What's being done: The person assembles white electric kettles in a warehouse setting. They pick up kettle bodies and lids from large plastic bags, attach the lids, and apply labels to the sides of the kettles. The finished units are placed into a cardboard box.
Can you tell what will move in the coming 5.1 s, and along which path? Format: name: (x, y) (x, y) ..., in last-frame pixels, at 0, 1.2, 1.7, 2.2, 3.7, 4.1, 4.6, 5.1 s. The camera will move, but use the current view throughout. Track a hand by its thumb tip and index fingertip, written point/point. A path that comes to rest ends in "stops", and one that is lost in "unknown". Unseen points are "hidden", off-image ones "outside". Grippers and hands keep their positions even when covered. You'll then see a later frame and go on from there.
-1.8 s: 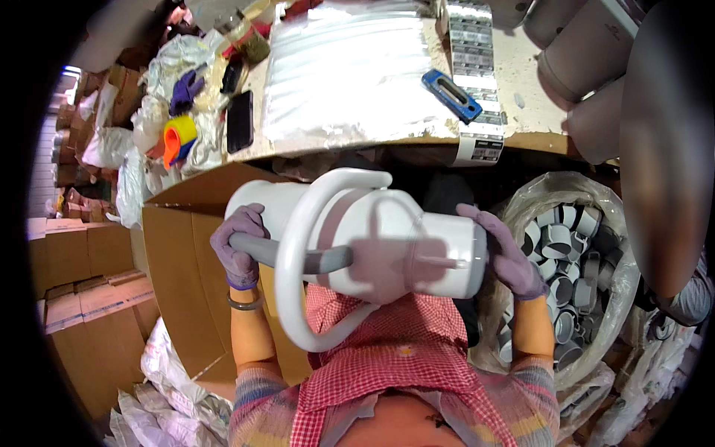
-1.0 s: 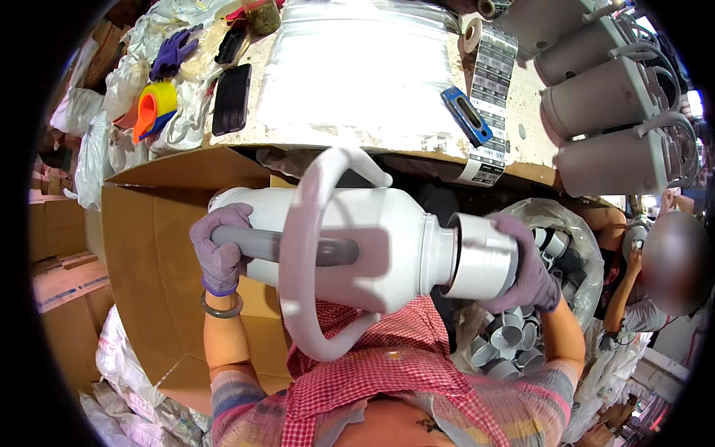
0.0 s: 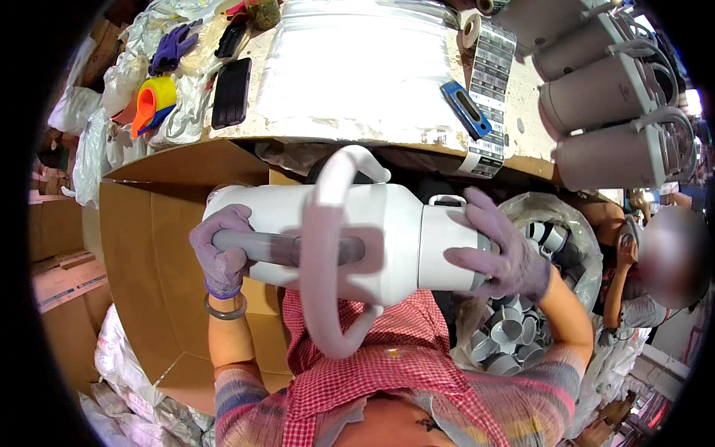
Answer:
white kettle body with grey handle: (318, 240) (324, 244) (320, 239) (316, 238) (423, 201) (417, 197) (466, 219) (440, 200)
white and grey cup lid: (454, 248) (449, 264) (441, 242) (437, 246) (420, 295) (414, 297) (387, 290) (383, 293)
black and white barcode label: hidden hidden hidden hidden (442, 149) (430, 146) (531, 215) (490, 193)
left hand: (241, 250)/(246, 232) (255, 248)/(257, 234) (243, 260)/(249, 251) (250, 226)/(244, 217) (435, 97)/(431, 80) (433, 131)/(433, 81) (314, 156)/(295, 154) (372, 135)/(362, 128)
right hand: (461, 291)/(463, 214) (454, 305)/(469, 232) (576, 188)/(558, 160) (446, 291)/(464, 217) (454, 143)/(460, 121) (475, 104)/(496, 93) (574, 183)/(549, 174) (540, 136)/(515, 139)

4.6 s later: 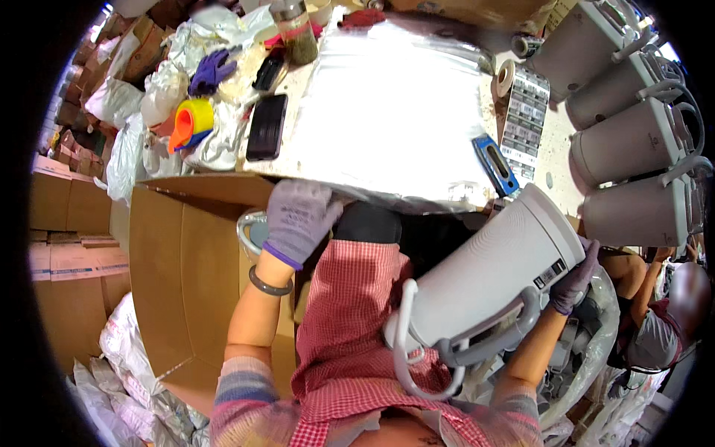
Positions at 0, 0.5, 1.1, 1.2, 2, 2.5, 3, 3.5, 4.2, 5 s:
white kettle body with grey handle: (486, 274) (460, 259) (448, 252) (448, 252) (186, 318) (238, 330) (281, 291) (281, 276) (274, 281) (274, 281)
white kettle body with grey handle: (635, 212) (635, 212) (635, 212) (635, 212) (635, 212) (635, 212) (635, 212) (635, 212) (648, 220) (394, 282)
white and grey cup lid: (400, 335) (393, 342) (409, 348) (409, 348) (298, 367) (258, 337) (287, 292) (278, 275) (283, 283) hidden
black and white barcode label: (550, 274) (509, 256) (454, 200) (454, 200) (101, 311) hidden hidden hidden hidden hidden
clear plastic bag: hidden (390, 160) (458, 137) (460, 187) (119, 317) (222, 336) (269, 289) (267, 276) (286, 272) hidden
left hand: (343, 204)/(324, 199) (401, 187)/(392, 178) (367, 142)/(385, 147) (408, 199)/(399, 194) (175, 349)/(162, 344) (269, 339)/(250, 326) (277, 289)/(276, 301) (277, 256)/(276, 266) (221, 255)/(214, 248) (397, 383)/(369, 326)
right hand: (595, 244)/(572, 233) (563, 203)/(539, 203) (542, 149)/(550, 146) (493, 206)/(496, 194) (356, 368)/(337, 339) (254, 323)/(249, 322) (256, 243)/(263, 233) (255, 240)/(266, 227) unknown

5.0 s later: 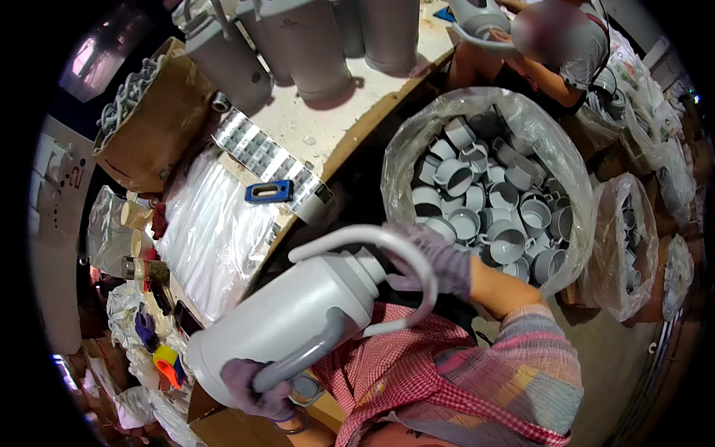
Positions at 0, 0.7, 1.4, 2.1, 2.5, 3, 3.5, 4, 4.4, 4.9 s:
white kettle body with grey handle: (285, 324) (295, 348) (301, 364) (285, 373) (242, 336) (276, 289) (290, 278) (289, 281) (295, 277) (328, 248)
white and grey cup lid: hidden (378, 249) (261, 333) (325, 327) (304, 353) (274, 345) (284, 329) (280, 338) (275, 353) (261, 354)
black and white barcode label: hidden hidden hidden hidden hidden hidden (263, 255) (260, 259) (272, 249) (337, 206)
left hand: (289, 381)/(251, 365) (238, 398)/(247, 384) (242, 396)/(250, 392) (238, 408)/(245, 409) (219, 374)/(219, 379) (212, 268)/(196, 257) (226, 251)/(221, 250) (235, 255)/(220, 254) (218, 261)/(207, 253) (241, 263)/(237, 270)
right hand: (394, 277)/(382, 243) (427, 213)/(401, 213) (320, 310)/(305, 290) (321, 205)/(311, 197) (315, 255)/(310, 249) (336, 195)/(328, 190) (245, 251)/(240, 239) (249, 261)/(233, 243) (240, 224)/(241, 224) (297, 157)/(299, 172)

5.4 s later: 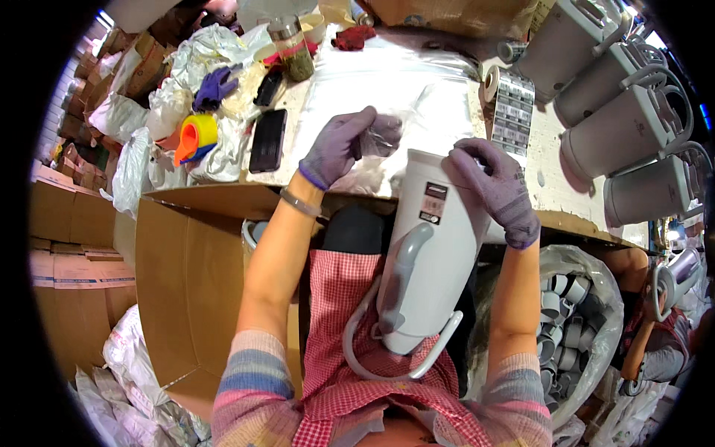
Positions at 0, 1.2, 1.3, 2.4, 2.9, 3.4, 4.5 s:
white kettle body with grey handle: (433, 246) (435, 233) (435, 233) (179, 347) (263, 333) (283, 316) (284, 335)
white kettle body with grey handle: (648, 192) (648, 192) (648, 192) (648, 192) (648, 192) (648, 192) (374, 297)
clear plastic bag: (391, 132) (436, 220) (437, 219) (182, 379) (265, 329) (284, 315) (284, 334)
left hand: (366, 110)/(392, 126) (408, 298)/(387, 256) (409, 296)/(385, 262) (139, 300)/(125, 246) (231, 331)/(243, 324) (264, 314)/(282, 305) (346, 342)/(326, 309)
right hand: (460, 156)/(462, 148) (467, 302)/(466, 291) (469, 299)/(472, 283) (582, 353)/(595, 276) (459, 279)/(452, 262) (653, 199)/(667, 181) (501, 343)/(498, 320)

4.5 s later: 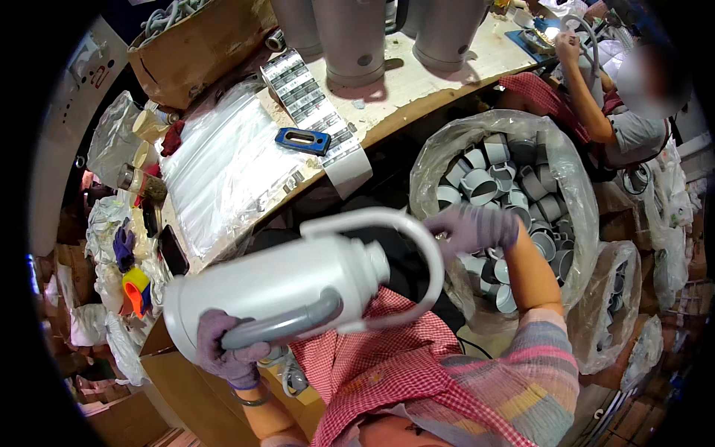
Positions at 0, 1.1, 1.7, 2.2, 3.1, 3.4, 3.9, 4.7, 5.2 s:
white kettle body with grey handle: (274, 296) (259, 310) (245, 327) (240, 332) (219, 294) (267, 238) (261, 226) (254, 211) (255, 221)
white and grey cup lid: hidden (385, 269) (375, 277) (361, 279) (357, 287) (329, 323) (335, 307) (327, 300) (327, 306)
blue utility knife: (303, 141) (303, 141) (303, 141) (303, 141) (303, 141) (305, 138) (287, 114) (280, 117) (279, 126)
left hand: (257, 338)/(230, 323) (206, 330)/(212, 323) (213, 345)/(214, 337) (206, 344)/(214, 341) (197, 316)/(205, 319) (284, 239)/(273, 246) (281, 248)/(270, 247) (273, 247)/(262, 243) (272, 249)/(263, 242)
right hand: (433, 253)/(418, 236) (404, 306)/(362, 226) (383, 318)/(328, 257) (406, 173)/(394, 148) (360, 178)/(353, 176) (329, 148)/(328, 122) (307, 118)/(303, 101) (302, 115)/(289, 101) (350, 166)/(338, 151)

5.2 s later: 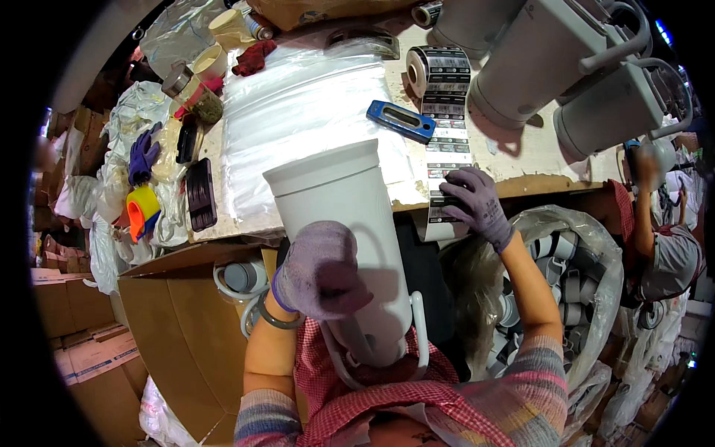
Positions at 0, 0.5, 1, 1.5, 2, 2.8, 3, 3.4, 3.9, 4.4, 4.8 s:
white kettle body with grey handle: (344, 246) (353, 254) (356, 275) (350, 277) (378, 262) (346, 298) (346, 298) (392, 244) (310, 232) (301, 436) (230, 411)
white and grey cup lid: (378, 355) (387, 365) (372, 378) (362, 375) (366, 367) (344, 389) (344, 389) (385, 343) (407, 307) hidden hidden
black and white barcode label: hidden hidden (362, 230) (361, 229) (412, 220) (336, 246) (336, 246) (377, 213) (239, 214) hidden hidden
clear plastic bag: hidden hidden hidden hidden hidden (291, 196) (303, 186) (379, 216) (250, 227) (285, 445) (228, 419)
roll of barcode labels: (438, 72) (446, 85) (444, 81) (444, 81) (444, 81) (444, 81) (444, 81) (444, 81) (444, 81) (444, 81) hidden
left hand: (360, 298)/(353, 287) (313, 177)/(303, 162) (334, 178)/(343, 156) (335, 182)/(341, 159) (303, 159)/(300, 125) (267, 227)/(275, 204) (203, 225)/(217, 195) (358, 315)/(340, 292) (264, 292)/(256, 286) (357, 439)/(362, 416) (184, 440)/(183, 434)
right hand: (449, 206)/(445, 183) (447, 217)/(450, 210) (375, 226)/(376, 203) (364, 223)/(377, 198) (443, 140)/(418, 150) (348, 213)/(342, 177) (382, 149)/(394, 132) (426, 285)/(419, 269) (425, 331)/(423, 317) (540, 416)/(525, 402) (425, 319)/(403, 304)

